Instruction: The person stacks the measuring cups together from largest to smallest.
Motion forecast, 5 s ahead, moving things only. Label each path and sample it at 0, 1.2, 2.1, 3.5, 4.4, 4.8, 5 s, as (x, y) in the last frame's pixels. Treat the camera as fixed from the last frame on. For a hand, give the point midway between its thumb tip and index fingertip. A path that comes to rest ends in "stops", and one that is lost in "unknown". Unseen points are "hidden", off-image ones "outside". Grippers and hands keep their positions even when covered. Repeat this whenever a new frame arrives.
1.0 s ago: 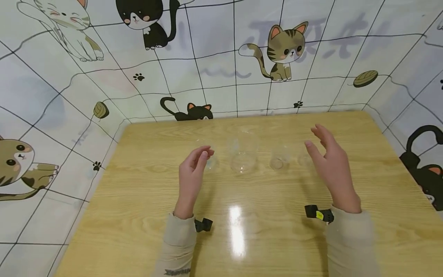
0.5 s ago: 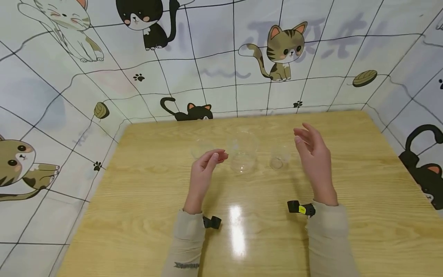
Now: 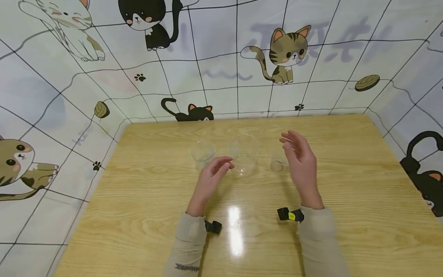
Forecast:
right hand: (289, 137) (261, 146) (258, 149) (255, 153) (252, 156) stops

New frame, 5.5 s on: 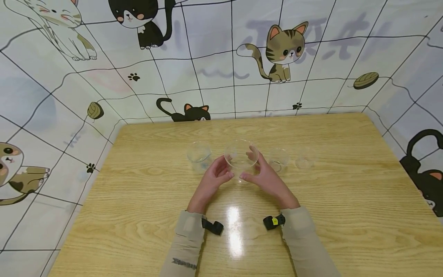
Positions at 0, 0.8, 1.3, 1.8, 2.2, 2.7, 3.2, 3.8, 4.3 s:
left hand: (233, 165) (235, 166) (234, 166) (232, 164) (228, 168) (223, 170) (212, 178) (198, 178) (195, 171)

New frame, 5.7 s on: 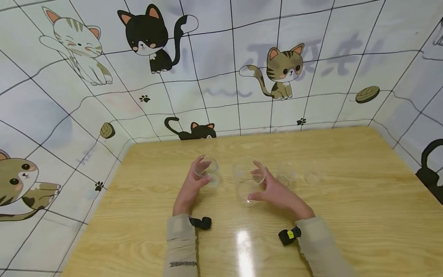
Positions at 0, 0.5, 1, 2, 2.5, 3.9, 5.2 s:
second-largest clear measuring cup: (208, 172) (209, 175) (210, 174) (211, 175) (211, 174) (215, 171) (219, 163)
left hand: (209, 167) (212, 168) (213, 167) (214, 169) (213, 168) (215, 162) (220, 156)
right hand: (254, 179) (253, 185) stops

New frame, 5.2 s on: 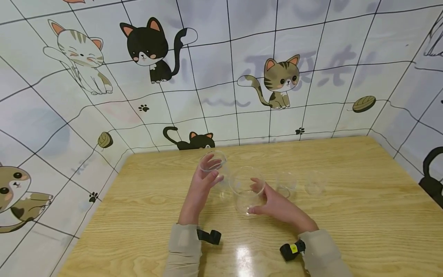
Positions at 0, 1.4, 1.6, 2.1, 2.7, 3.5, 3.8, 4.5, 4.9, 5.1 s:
second-largest clear measuring cup: (217, 171) (213, 164) (213, 163) (216, 164) (219, 165) (225, 166) (228, 167) (231, 167) stops
left hand: (218, 163) (214, 158) (213, 156) (215, 157) (219, 158) (224, 159) (229, 160) unknown

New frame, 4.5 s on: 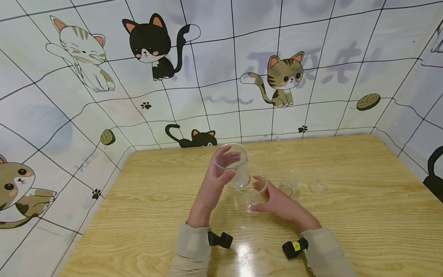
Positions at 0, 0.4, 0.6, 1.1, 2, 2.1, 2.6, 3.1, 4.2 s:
second-largest clear measuring cup: (234, 166) (235, 166) (235, 166) (237, 165) (242, 167) (241, 167) (242, 168) stops

